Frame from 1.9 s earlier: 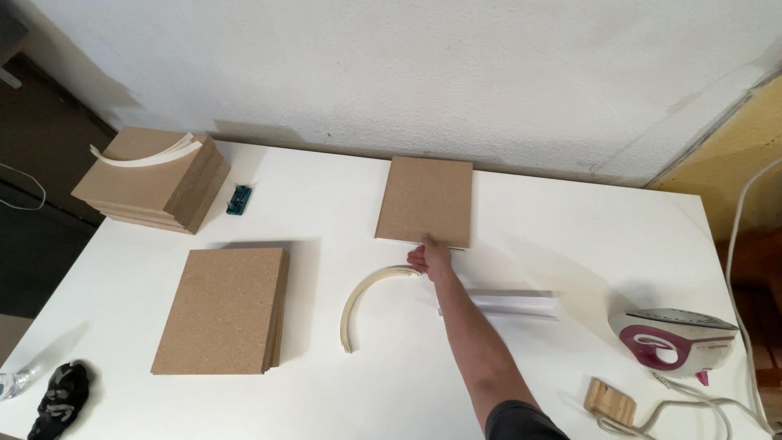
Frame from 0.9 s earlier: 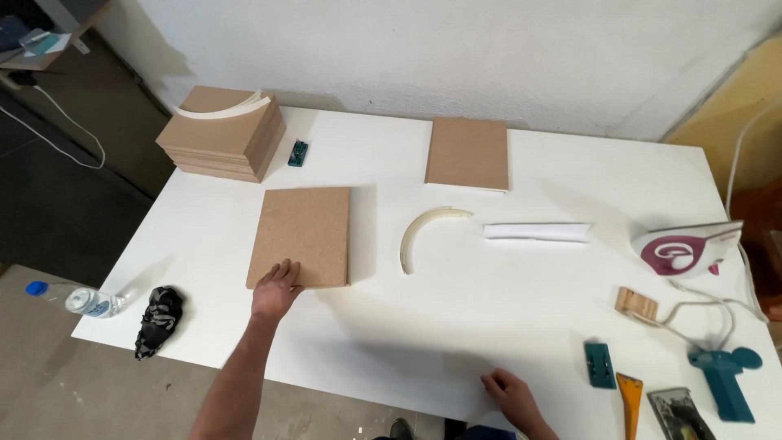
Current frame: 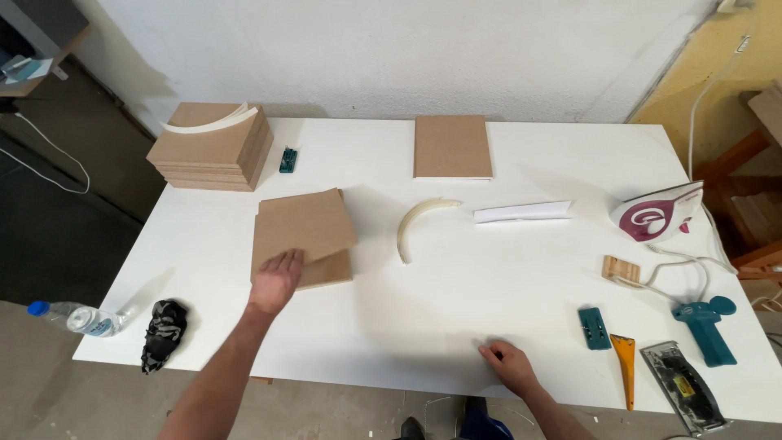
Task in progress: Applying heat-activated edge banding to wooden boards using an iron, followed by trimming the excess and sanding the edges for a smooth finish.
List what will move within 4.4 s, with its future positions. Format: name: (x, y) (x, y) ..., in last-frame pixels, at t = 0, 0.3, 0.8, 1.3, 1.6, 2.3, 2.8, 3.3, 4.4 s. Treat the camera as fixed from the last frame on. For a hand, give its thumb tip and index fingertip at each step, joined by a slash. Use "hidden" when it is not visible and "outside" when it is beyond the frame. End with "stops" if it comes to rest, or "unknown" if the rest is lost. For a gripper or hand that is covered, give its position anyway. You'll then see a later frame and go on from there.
brown fiberboard panel: (303, 229) (352, 221) (528, 246) (556, 247) (540, 249) (529, 247) (533, 247) (538, 250) (557, 249)
cream edge banding strip: hidden hidden hidden hidden hidden hidden hidden (381, 183) (549, 238)
small teal edge trimmer: (594, 328) (594, 328) (605, 315) (615, 320) stops
left hand: (295, 267)/(299, 251) (310, 222)/(317, 211) (490, 234)/(488, 233) (516, 242)/(517, 234) (419, 214)/(408, 221) (393, 244)/(387, 247) (395, 245)/(386, 248) (397, 209)/(392, 213) (508, 248)/(511, 252)
right hand: (481, 347)/(494, 363) (484, 348)/(483, 354) (580, 335)/(568, 317) (578, 249)/(583, 215) (587, 237)/(583, 225) (589, 241)/(585, 227) (590, 240)/(587, 227) (592, 240)/(589, 228) (586, 237)/(586, 228)

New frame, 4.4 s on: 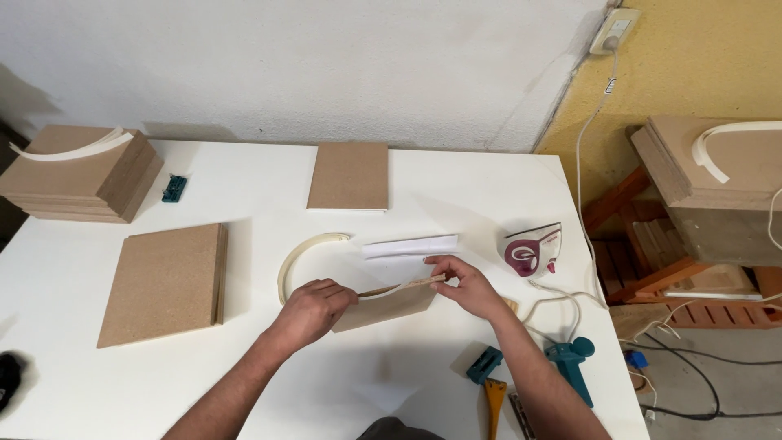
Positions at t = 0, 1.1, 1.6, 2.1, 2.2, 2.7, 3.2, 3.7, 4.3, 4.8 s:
cream edge banding strip: (393, 290) (383, 283) (377, 278) (378, 276) (379, 278) (379, 280) (377, 282) (382, 278) (387, 280) (384, 285)
left hand: (347, 302)/(351, 306) (326, 307)/(331, 293) (320, 297)/(325, 282) (318, 295)/(321, 282) (318, 296)/(320, 283) (318, 299)/(320, 289) (318, 290)/(316, 291) (322, 283)/(320, 283) (328, 286)/(326, 284) (360, 254)/(350, 252)
right hand: (433, 288)/(434, 278) (438, 270)/(437, 262) (438, 268)/(437, 266) (439, 270)/(437, 264) (440, 271)/(437, 266) (440, 272)/(438, 270) (439, 273)/(439, 272) (444, 270)/(443, 268) stops

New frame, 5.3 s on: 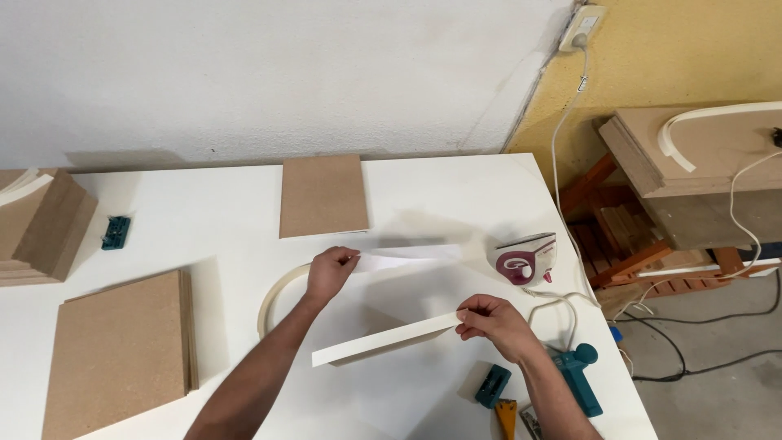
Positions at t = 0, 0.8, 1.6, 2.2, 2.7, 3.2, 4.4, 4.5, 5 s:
brown fiberboard panel: (391, 347) (394, 354) (393, 358) (396, 353) (390, 350) (391, 352) (409, 356) (408, 356) (415, 347)
folded white paper: (406, 257) (409, 328) (411, 325) (399, 320) (395, 318) (388, 316) (402, 328) (400, 327) (406, 317)
left hand: (355, 258)/(358, 256) (334, 371)/(335, 369) (346, 352)/(352, 349) (344, 345)/(350, 344) (335, 349)/(346, 338) (344, 348)/(343, 338) (342, 374)/(347, 357) (343, 372)/(347, 356) (414, 331)/(416, 320)
right hand: (458, 313)/(457, 314) (460, 312)/(456, 306) (455, 310)/(454, 303) (450, 320)/(449, 320) (448, 314)/(447, 315) (447, 307)/(443, 303) stops

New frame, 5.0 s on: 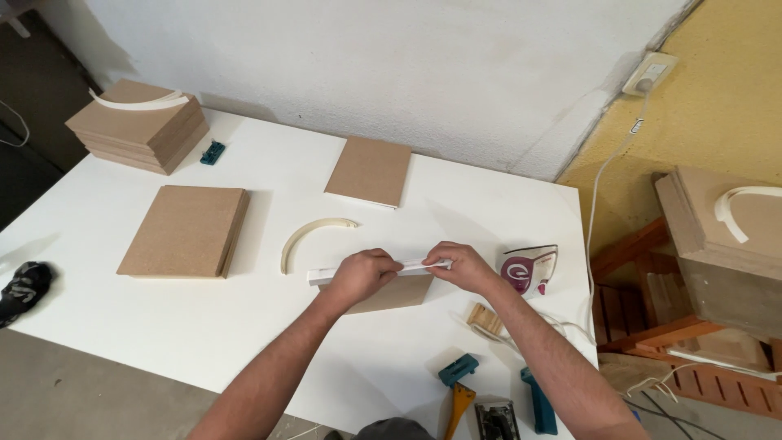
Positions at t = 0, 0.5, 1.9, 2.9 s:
brown fiberboard panel: (391, 292) (391, 293) (374, 292) (375, 293)
left hand: (393, 277)/(399, 271) (391, 277)/(399, 272) (324, 282)/(334, 276) (331, 285)/(331, 274)
right hand: (429, 273)/(424, 265) (439, 260)/(448, 252) (432, 267)/(430, 266) (429, 268)/(431, 268)

